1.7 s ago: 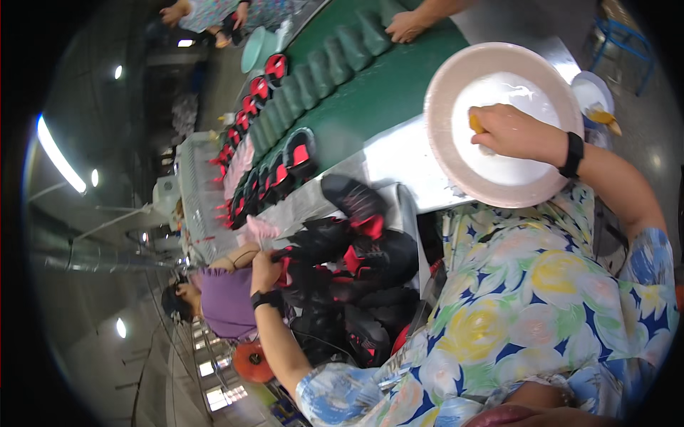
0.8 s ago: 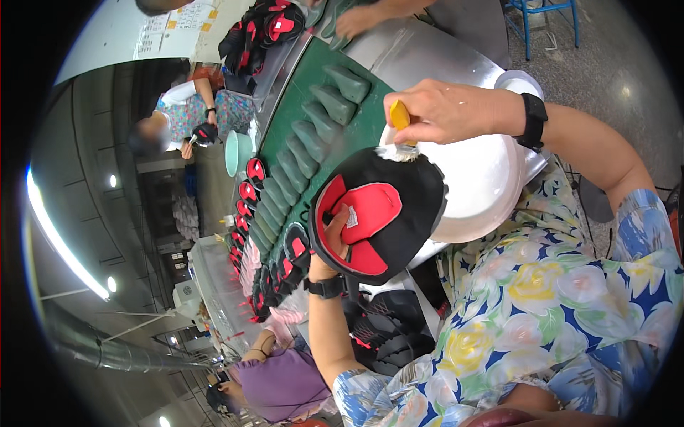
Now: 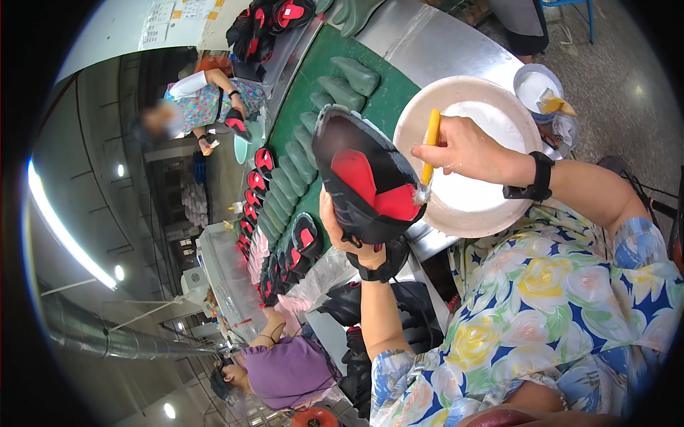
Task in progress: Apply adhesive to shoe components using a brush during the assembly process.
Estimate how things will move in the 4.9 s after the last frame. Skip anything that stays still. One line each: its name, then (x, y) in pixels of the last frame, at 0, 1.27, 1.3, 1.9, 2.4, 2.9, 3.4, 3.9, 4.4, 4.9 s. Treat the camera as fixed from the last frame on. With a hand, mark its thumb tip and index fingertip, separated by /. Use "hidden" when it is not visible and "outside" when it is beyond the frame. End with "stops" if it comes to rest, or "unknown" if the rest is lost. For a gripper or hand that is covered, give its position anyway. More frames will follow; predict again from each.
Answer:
yellow-handled glue brush: (429, 158) (402, 167) (397, 177) (434, 158) (442, 169) (482, 148) (474, 137) (459, 143) (412, 119) (423, 143)
black shoe upper with red lining: (367, 179) (420, 226) (421, 229) (371, 216) (327, 223) (328, 207) (303, 227) stops
black shoe upper with red lining: (391, 256) (391, 256) (391, 256) (391, 256) (391, 256) (391, 256) (381, 249) (337, 248) (378, 203) (376, 188)
left hand: (355, 203)/(323, 196) (404, 227)/(403, 215) (405, 224)/(405, 213) (345, 220)/(338, 207) (322, 239)/(317, 235) (343, 232)/(330, 230) (393, 250)/(374, 228) (314, 247)/(314, 237) (337, 196)/(327, 180) (350, 202)/(330, 187)
right hand: (418, 151)/(431, 152) (410, 186)/(412, 168) (402, 193)/(403, 173) (434, 175)/(431, 156) (444, 166)/(447, 158) (482, 138)/(483, 134) (468, 133)/(476, 130) (460, 152)/(458, 140) (409, 132)/(419, 114) (413, 136)/(428, 135)

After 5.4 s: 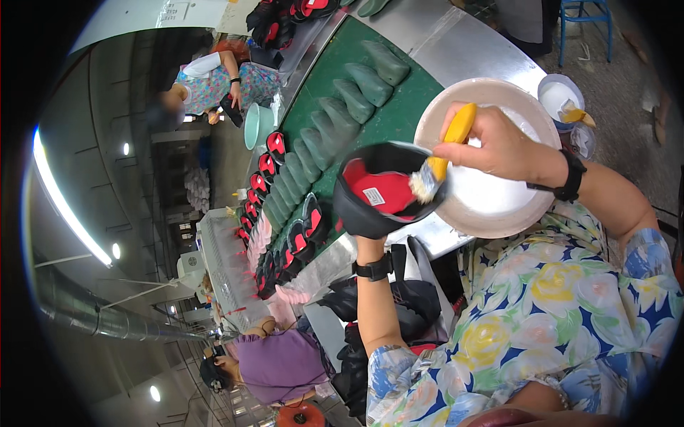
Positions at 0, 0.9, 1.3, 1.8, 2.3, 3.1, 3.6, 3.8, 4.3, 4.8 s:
yellow-handled glue brush: (444, 154) (437, 146) (430, 156) (495, 147) (500, 152) (507, 176) (468, 166) (464, 171) (474, 125) (457, 117)
black shoe upper with red lining: (389, 190) (424, 215) (402, 205) (340, 199) (331, 207) (310, 220) stops
black shoe upper with red lining: hidden hidden hidden hidden hidden (367, 301) (395, 228) (407, 226) (365, 226) (385, 194)
left hand: (364, 194)/(364, 176) (385, 200)/(385, 181) (380, 213)/(379, 194) (336, 214)/(336, 208) (334, 241)/(333, 239) (368, 287)/(363, 289) (395, 249)/(372, 229) (408, 244)/(389, 215) (342, 233)/(333, 217) (360, 214)/(363, 199)
right hand: (440, 156)/(448, 144) (434, 164)/(439, 149) (436, 167)/(437, 153) (499, 140)/(501, 135) (501, 142)/(503, 140) (510, 173)/(513, 167) (464, 171)/(473, 161) (460, 178)/(468, 165) (475, 133)/(478, 120) (448, 125)/(465, 110)

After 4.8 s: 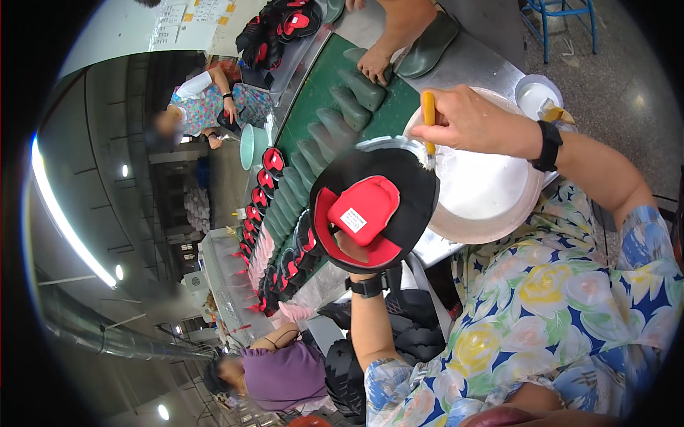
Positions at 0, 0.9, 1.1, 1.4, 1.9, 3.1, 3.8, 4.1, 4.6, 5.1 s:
yellow-handled glue brush: (429, 130) (416, 163) (393, 194) (393, 177) (399, 176) (434, 150) (471, 146) (463, 153) (484, 158) (474, 175)
black shoe upper with red lining: (374, 207) (387, 211) (416, 244) (413, 236) (419, 232) (352, 224) (325, 223) (318, 235) (323, 230) (312, 236)
left hand: (352, 228)/(354, 214) (346, 216)/(355, 203) (373, 227)/(384, 211) (383, 230)/(394, 213) (372, 237)/(384, 219) (340, 241)/(341, 232) (339, 244)/(328, 240) (330, 249)/(325, 246) (339, 243)/(328, 252) (419, 309)/(404, 290)
right hand: (420, 138)/(437, 122) (417, 165)/(422, 151) (403, 210)/(399, 190) (394, 189)/(398, 170) (406, 185)/(408, 167) (437, 149)/(437, 139) (471, 138)/(471, 134) (463, 143)/(463, 140) (482, 149)/(482, 145) (474, 166)/(474, 161)

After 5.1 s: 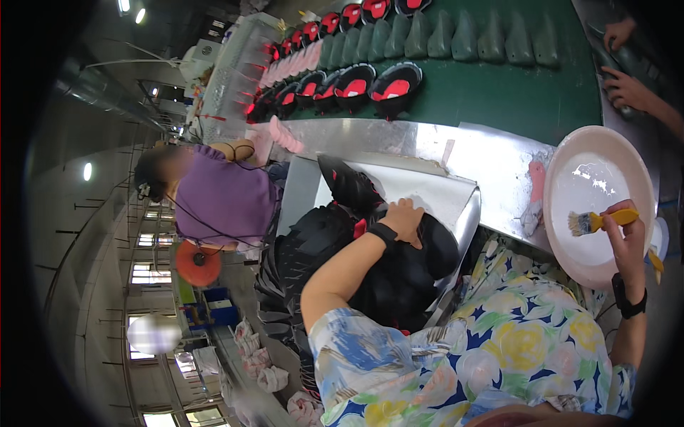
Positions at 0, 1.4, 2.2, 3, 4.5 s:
yellow-handled glue brush: (601, 221) (618, 187) (609, 172) (596, 221) (613, 206)
black shoe upper with red lining: (425, 241) (498, 166) (530, 131) (508, 228) hidden
left hand: (419, 246)/(419, 214) (467, 124)/(484, 103) (487, 97)/(497, 74) (468, 104)/(471, 83) unknown
right hand: (609, 218)/(611, 214) (611, 193)/(618, 185) (615, 161)/(609, 171) (591, 234)/(604, 219) (620, 208)/(623, 204)

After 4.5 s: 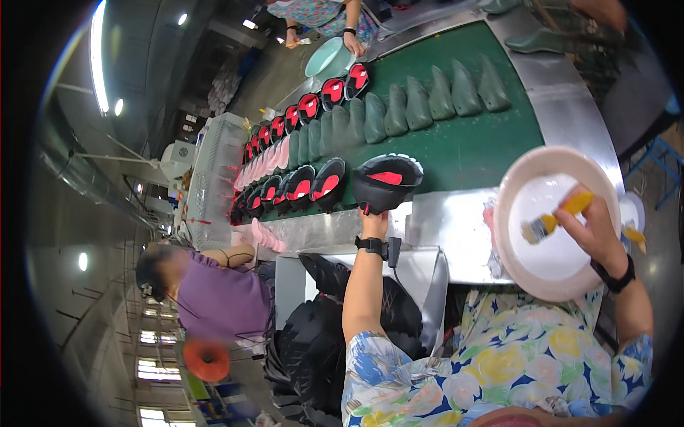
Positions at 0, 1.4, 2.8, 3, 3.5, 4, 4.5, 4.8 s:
yellow-handled glue brush: (556, 218) (572, 231) (561, 188) (565, 172) (547, 193) (561, 199) (522, 210) (538, 202)
black shoe upper with red lining: (326, 274) (332, 269) (432, 216) (470, 213) (494, 182) (487, 205) (509, 268) (500, 246)
right hand: (563, 216)/(566, 211) (581, 223)/(581, 221) (560, 197)/(564, 186) (559, 181)/(566, 172) (550, 183)/(550, 189) (561, 201)/(563, 195) (519, 225)/(526, 210) (534, 210)/(542, 203)

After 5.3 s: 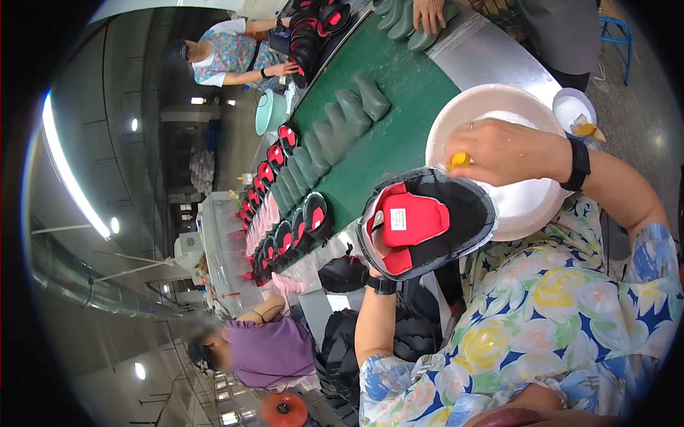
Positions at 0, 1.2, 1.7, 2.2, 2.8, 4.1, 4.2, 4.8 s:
yellow-handled glue brush: (455, 163) (490, 150) (506, 166) (496, 177) (486, 150) (466, 145) (466, 143) (442, 165)
black shoe upper with red lining: (425, 222) (331, 200) (322, 201) stops
black shoe upper with red lining: (343, 274) (343, 274) (352, 293) (407, 223) (366, 229) (397, 181) (403, 188) (450, 212)
left hand: (386, 218)/(395, 202) (346, 215)/(348, 215) (364, 292)/(354, 283) (425, 238)/(403, 220) (345, 218)/(343, 203) (383, 185)/(373, 169) (385, 187)/(380, 169) (444, 207)/(456, 195)
right hand: (455, 179)/(457, 163) (489, 143)/(492, 140) (508, 160)/(512, 155) (494, 180)/(499, 171) (489, 165)/(487, 152) (463, 147)/(470, 138) (466, 146)/(471, 132) (445, 177)/(443, 161)

